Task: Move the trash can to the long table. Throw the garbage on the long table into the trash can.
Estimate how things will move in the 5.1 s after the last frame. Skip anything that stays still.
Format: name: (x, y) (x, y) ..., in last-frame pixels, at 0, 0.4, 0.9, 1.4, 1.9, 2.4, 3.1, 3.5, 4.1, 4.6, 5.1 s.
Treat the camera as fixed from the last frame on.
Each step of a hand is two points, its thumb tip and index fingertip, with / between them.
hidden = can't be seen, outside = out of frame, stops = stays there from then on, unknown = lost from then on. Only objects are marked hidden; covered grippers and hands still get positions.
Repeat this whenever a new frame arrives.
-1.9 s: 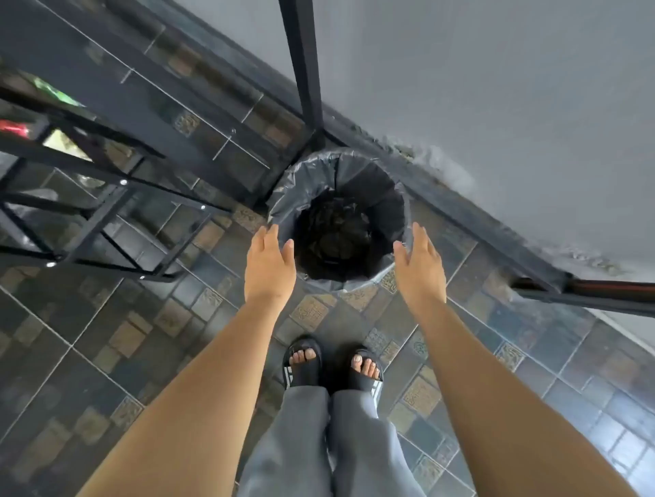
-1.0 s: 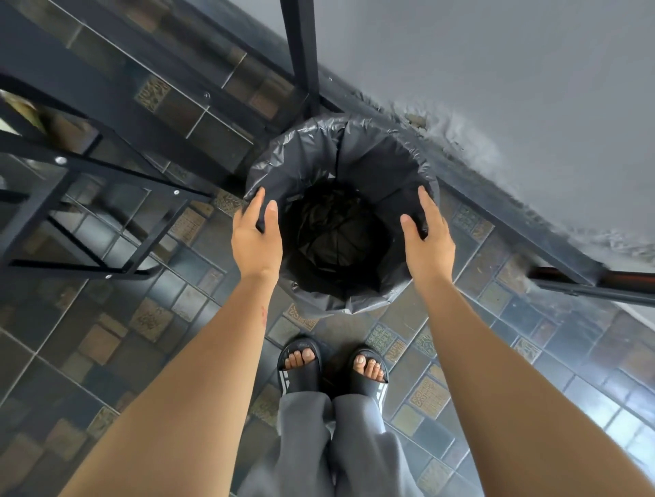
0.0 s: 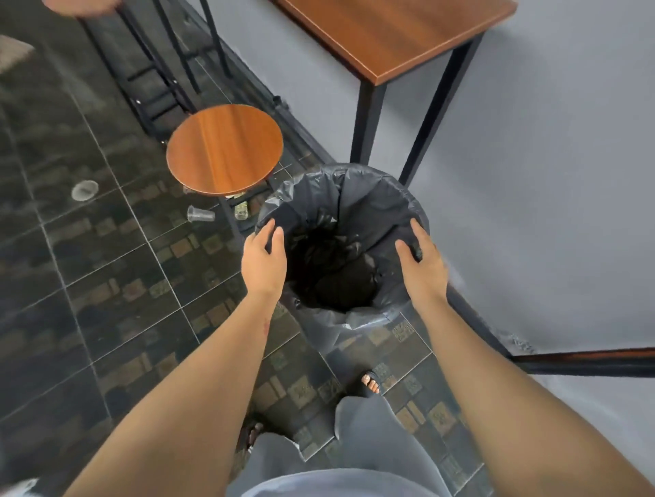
trash can with black liner: (343, 249) (174, 279) (17, 234) (5, 94) (77, 20) (115, 1) (153, 5) (164, 8) outside outside outside
white paper cup: hidden outside outside outside outside outside outside outside outside (175, 25) (175, 25)
left hand: (276, 228)/(271, 218) (89, 273)/(82, 250) outside outside (40, 17)/outside outside outside outside outside outside outside
right hand: (401, 239)/(415, 217) (237, 255)/(253, 225) (81, 199)/(88, 168) (65, 71)/(65, 40) (122, 5)/outside outside outside outside outside outside outside

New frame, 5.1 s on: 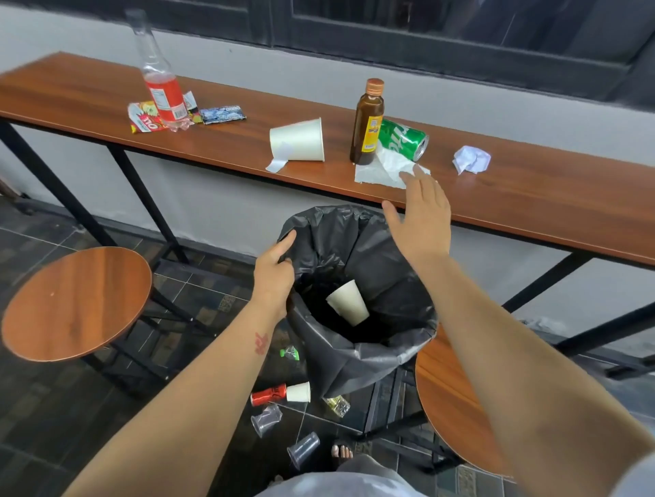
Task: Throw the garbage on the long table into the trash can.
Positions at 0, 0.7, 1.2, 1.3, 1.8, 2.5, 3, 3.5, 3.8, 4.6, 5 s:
trash can with black liner: (358, 293) (378, 277) (375, 281) (371, 284) (350, 278) (344, 267) (348, 276) (343, 283) (343, 279) (350, 275) (349, 279)
crumpled paper ball: (472, 160) (469, 158) (420, 177) (386, 213) hidden hidden hidden hidden hidden hidden hidden
brown bottle with yellow label: (367, 124) (367, 124) (367, 124) (367, 124) (367, 124) (370, 113) (327, 257) (332, 313) stops
white tissue: (386, 169) (386, 169) (386, 169) (386, 169) (386, 169) (386, 169) (386, 169) (386, 169) (386, 169) (363, 201) (323, 293)
left hand: (285, 265)/(296, 231) (310, 248)/(318, 222) (306, 253)/(315, 225) (302, 252)/(310, 225) (279, 251)/(289, 221) (271, 247)/(280, 217) (276, 250)/(283, 221) (266, 257)/(276, 229) (274, 251)/(284, 224) (279, 245)/(287, 217) (274, 251)/(283, 221)
right hand: (389, 201)/(406, 174) (451, 168)/(455, 155) (423, 195)/(412, 181) (392, 233)/(380, 221) (351, 195)/(368, 165) (354, 124)/(383, 99) (324, 276)/(327, 245) (317, 278)/(322, 239) (353, 195)/(368, 166) (368, 221)/(361, 209) (337, 281)/(330, 261)

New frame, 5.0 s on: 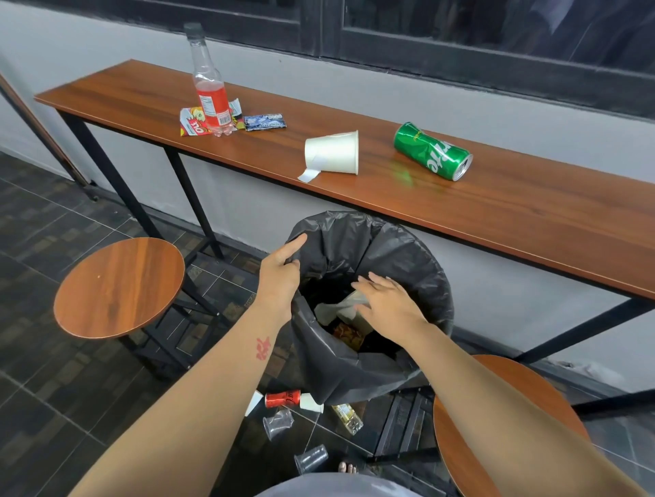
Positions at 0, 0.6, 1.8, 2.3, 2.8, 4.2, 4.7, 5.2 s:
trash can with black liner: (369, 299) (379, 287) (346, 290) (317, 280) (311, 271) (234, 278) (141, 257) (154, 230)
green Sprite can: (433, 152) (433, 152) (330, 276) (286, 301) stops
white paper cup with paper tag: (332, 153) (332, 153) (332, 153) (332, 153) (332, 157) (261, 278) (205, 242) (205, 242)
left hand: (295, 261)/(308, 232) (305, 255)/(319, 227) (273, 259)/(283, 229) (244, 251)/(251, 224) (236, 252)/(239, 222) (156, 260)/(161, 230) (75, 225)/(86, 198) (93, 206)/(100, 177)
right hand: (358, 298)/(353, 277) (427, 171)/(451, 139) (348, 294)/(352, 258) (328, 203)/(346, 166) (335, 174)/(349, 141) (230, 282)/(244, 243) (146, 217)/(171, 188) (180, 137)/(214, 112)

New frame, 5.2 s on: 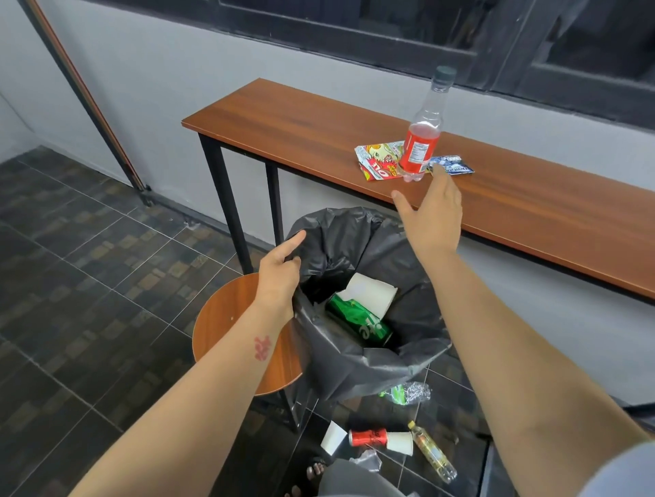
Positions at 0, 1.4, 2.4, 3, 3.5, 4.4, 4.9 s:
trash can with black liner: (368, 297) (369, 282) (363, 282) stops
clear bottle with red label: (424, 133) (365, 268) (361, 324) stops
colorful snack wrapper: (383, 160) (383, 160) (385, 163) (334, 255) (346, 296) stops
small blue packet: (450, 165) (450, 165) (450, 165) (450, 165) (450, 165) (414, 184) (383, 211)
left hand: (296, 264)/(306, 231) (306, 241)/(309, 217) (301, 240)/(306, 217) stops
right hand: (398, 190)/(438, 164) (368, 287)/(380, 254) (364, 189)/(379, 162) (373, 267)/(351, 250) (376, 241)/(372, 228) (397, 206)/(412, 185) (393, 228)/(382, 213)

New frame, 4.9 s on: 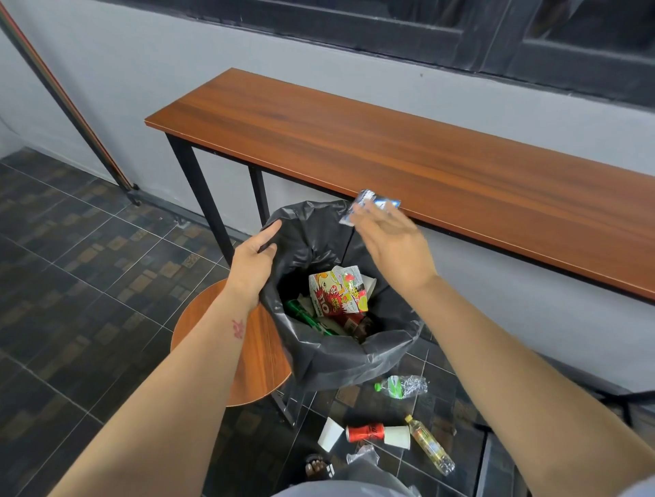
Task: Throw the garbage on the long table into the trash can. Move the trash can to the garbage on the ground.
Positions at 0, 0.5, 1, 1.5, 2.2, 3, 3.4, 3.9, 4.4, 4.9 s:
trash can with black liner: (343, 289) (343, 287) (342, 289) (347, 345) outside outside outside outside stops
small blue packet: (368, 207) (336, 333) (336, 333) (336, 333) (336, 333) (336, 333) (336, 333) (336, 333) hidden hidden
left hand: (273, 244)/(279, 218) (272, 244)/(276, 218) (280, 250)/(286, 226) (276, 329)/(279, 301) outside outside outside outside outside (346, 463)/(337, 449)
right hand: (371, 230)/(358, 214) (365, 275)/(362, 258) (399, 275)/(413, 251) (416, 326)/(428, 292) outside/(432, 491) outside/(332, 496) (300, 495)/(296, 472) outside/(300, 472) (328, 492)/(325, 466) (371, 452)/(371, 429)

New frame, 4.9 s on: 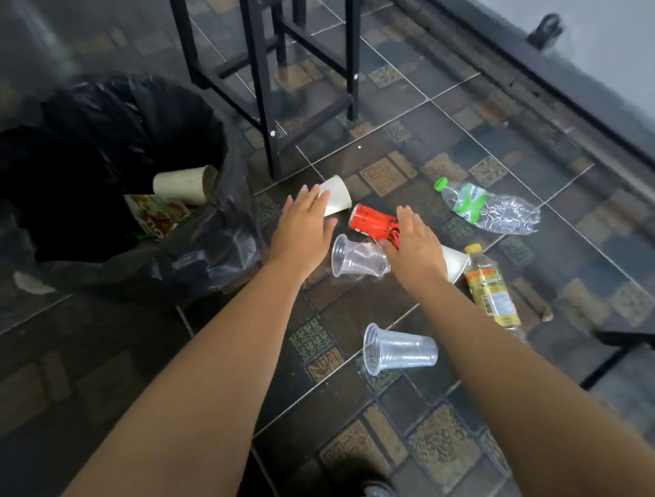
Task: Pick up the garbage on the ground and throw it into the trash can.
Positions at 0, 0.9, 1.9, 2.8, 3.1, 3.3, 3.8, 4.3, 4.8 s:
small white cup: (332, 196) (317, 174) (95, 153) (125, 224) (125, 224) (125, 224) (125, 224) (125, 224) hidden
dented red can: (377, 224) (379, 193) (136, 112) (162, 190) stops
crushed clear plastic cup: (359, 258) (359, 258) (359, 258) (359, 258) (359, 258) (368, 267) (356, 237) (281, 129) (82, 162)
white paper cup: (453, 263) (453, 263) (453, 263) (453, 263) (453, 263) (429, 257) (413, 242) (333, 146) (133, 134)
left hand: (330, 215)/(324, 187) (318, 194)/(295, 169) (94, 190)/(28, 144) (370, 253)/(356, 208) (371, 281)/(370, 234) (353, 280)/(357, 240) (355, 254)/(333, 221) (284, 167)/(229, 118) (102, 198)/(6, 156)
right hand: (383, 237)/(403, 205) (387, 214)/(399, 191) (145, 136)/(156, 94) (394, 242)/(417, 207) (427, 274)/(451, 237) (431, 277)/(446, 242) (421, 264)/(431, 229) (339, 173)/(359, 117) (164, 157)/(155, 84)

